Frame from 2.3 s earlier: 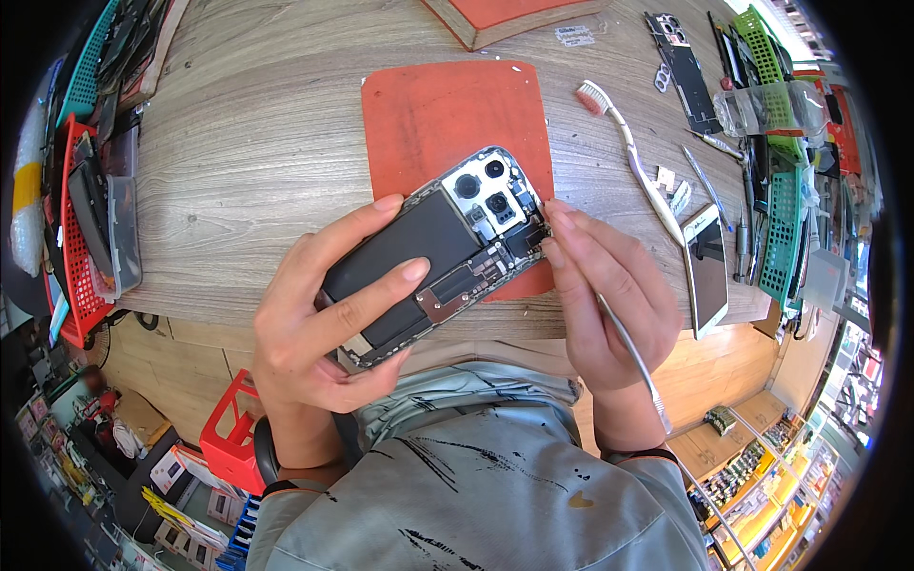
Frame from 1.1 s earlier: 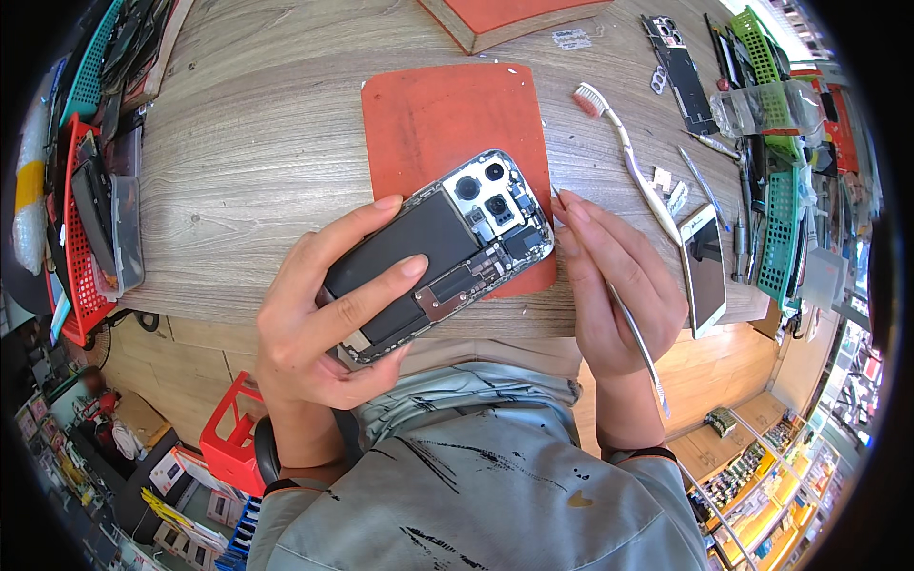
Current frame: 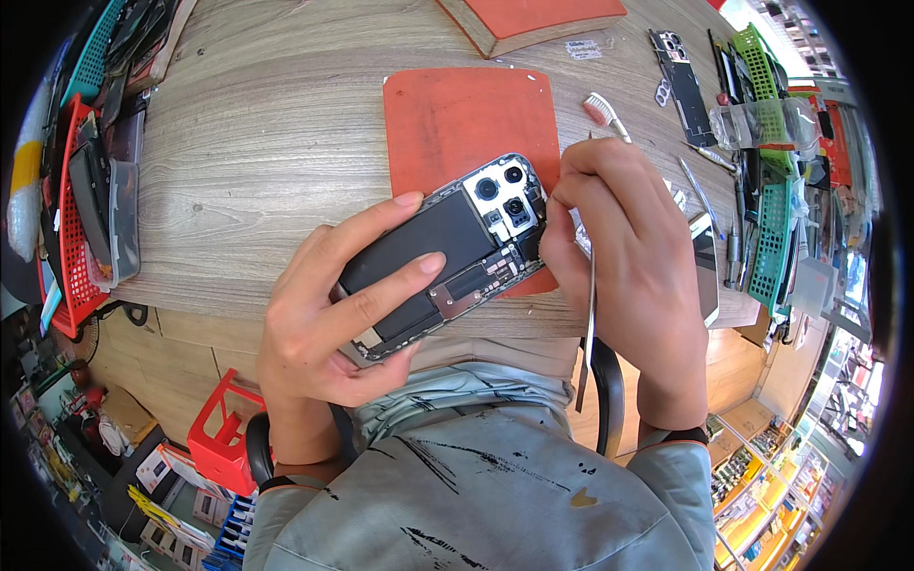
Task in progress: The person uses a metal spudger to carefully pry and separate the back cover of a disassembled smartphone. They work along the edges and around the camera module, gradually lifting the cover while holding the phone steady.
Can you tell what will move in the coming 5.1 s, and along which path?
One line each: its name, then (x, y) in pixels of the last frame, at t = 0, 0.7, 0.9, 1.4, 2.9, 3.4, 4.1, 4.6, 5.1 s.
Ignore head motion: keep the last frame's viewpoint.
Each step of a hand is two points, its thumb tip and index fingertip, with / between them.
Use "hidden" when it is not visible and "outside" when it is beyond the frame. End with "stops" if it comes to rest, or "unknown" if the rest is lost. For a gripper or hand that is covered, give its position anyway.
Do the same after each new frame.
metal spudger: (593, 285) (627, 273) (603, 259) (590, 272) (678, 287) (621, 315) stops
right hand: (564, 216)/(567, 194) (581, 203)/(593, 187) (575, 203)/(584, 186) (556, 211)/(564, 192) (653, 277)/(635, 224) (559, 271)/(567, 249) (564, 273)/(559, 247) stops

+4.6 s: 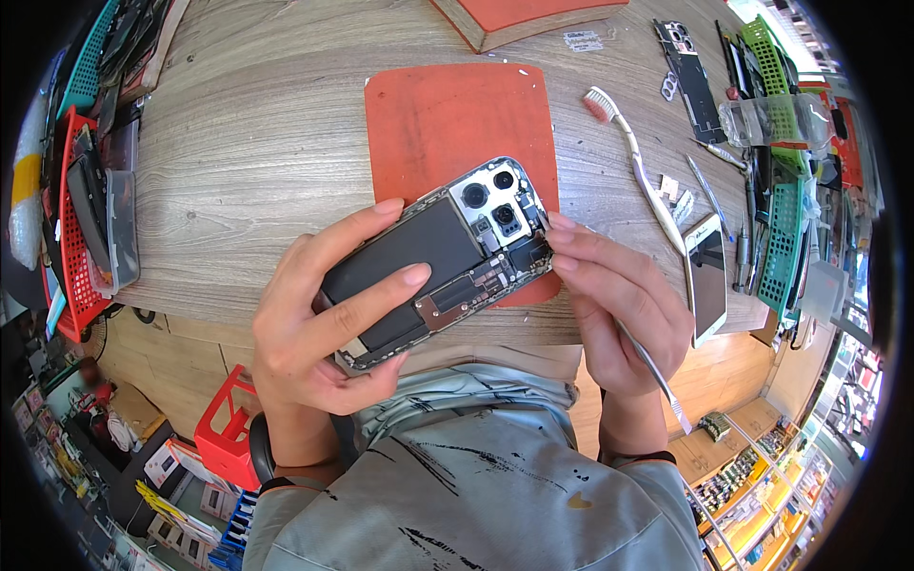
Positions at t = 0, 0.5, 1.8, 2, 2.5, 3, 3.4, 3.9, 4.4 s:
metal spudger: (620, 324) (621, 323) (644, 298) (644, 299) (640, 300) (626, 317) (619, 318) (606, 322) (599, 334)
right hand: (563, 280)/(553, 253) (560, 275)/(552, 253) (572, 257)/(566, 237) (572, 256)/(565, 236) (572, 257)/(566, 233) (564, 260)/(558, 237) (556, 260)/(554, 236) stops

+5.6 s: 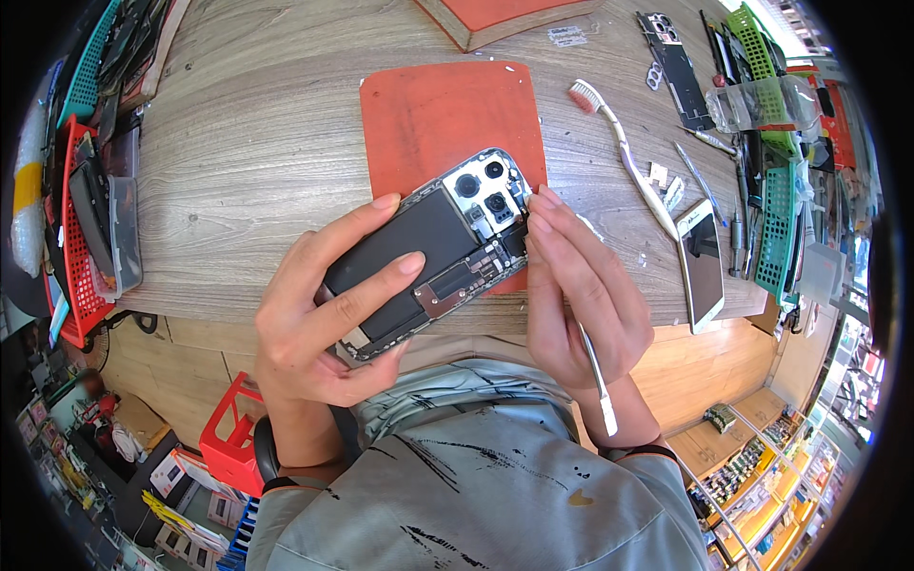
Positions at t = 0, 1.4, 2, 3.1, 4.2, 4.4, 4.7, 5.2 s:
metal spudger: (577, 317) (584, 326) (587, 320) (659, 281) (589, 334) (583, 337) stops
right hand: (539, 244)/(534, 217) (537, 248)/(540, 222) (537, 241)/(542, 220) (596, 240)/(600, 207) (547, 268)/(549, 238) (549, 271)/(545, 237) stops

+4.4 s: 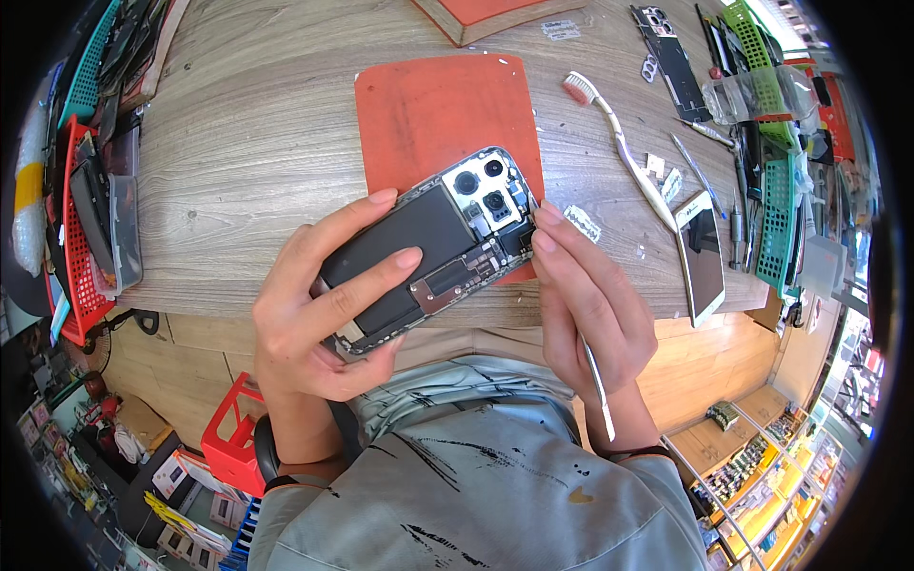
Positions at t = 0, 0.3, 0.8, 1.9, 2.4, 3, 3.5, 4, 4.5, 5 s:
metal spudger: (581, 328) (583, 330) (578, 333) (632, 275) (649, 297) (601, 324) (595, 320) (572, 333) (585, 317) (607, 307)
right hand: (546, 263)/(541, 227) (549, 262)/(544, 225) (553, 265)/(543, 228) (580, 201)/(569, 171) (592, 267)/(603, 220) (536, 265)/(547, 229) (537, 256)/(547, 222) (543, 253)/(541, 222) (549, 247)/(551, 212) (543, 257)/(549, 218)

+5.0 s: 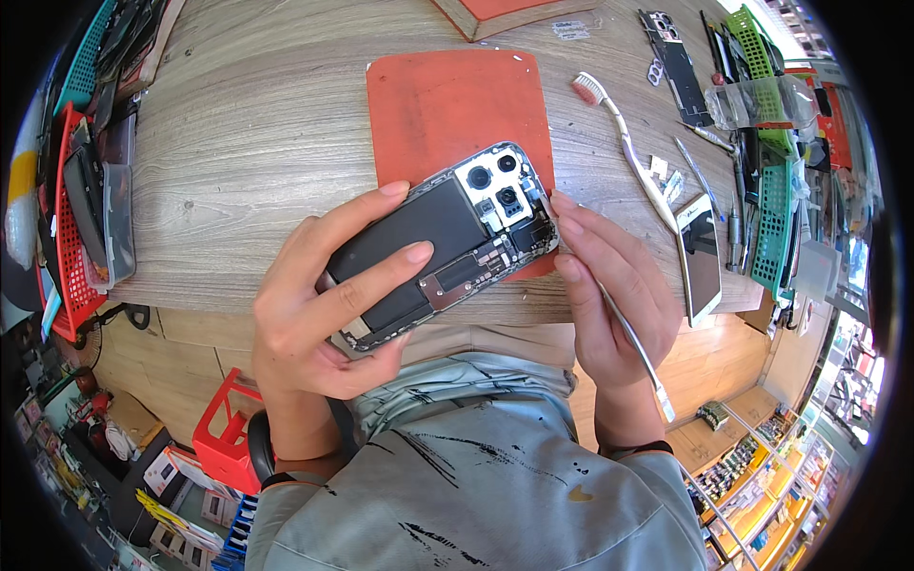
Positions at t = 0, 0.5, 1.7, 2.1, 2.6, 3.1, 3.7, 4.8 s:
metal spudger: (614, 305) (615, 308) (608, 315) (606, 305) (603, 303) (583, 310) (620, 295) (656, 264)
right hand: (551, 254)/(560, 216) (551, 254)/(560, 218) (558, 249)/(574, 214) (547, 245)/(560, 211) (542, 242)/(555, 206) (536, 239)/(551, 203) (552, 235)/(557, 207) (572, 223)/(570, 193)

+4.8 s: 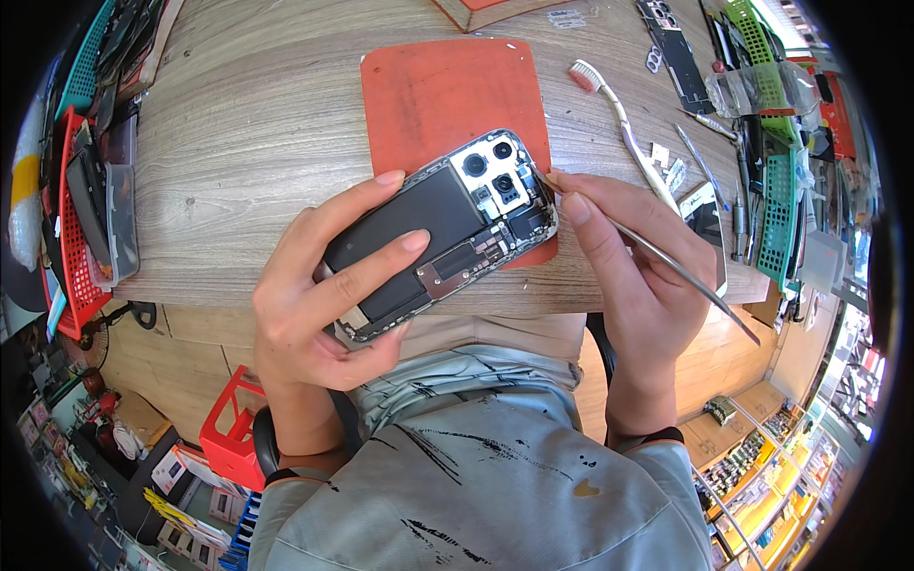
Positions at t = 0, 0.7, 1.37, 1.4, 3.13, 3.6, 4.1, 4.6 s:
metal spudger: (657, 251) (642, 270) (616, 294) (615, 294) (634, 286) (628, 284) (593, 310) (589, 305)
right hand: (571, 210)/(567, 180) (565, 207)/(563, 179) (552, 218)/(559, 186) (550, 217)/(557, 186) (559, 220)/(567, 193) (551, 219)/(560, 192) (539, 221)/(550, 188) (547, 219)/(555, 187)

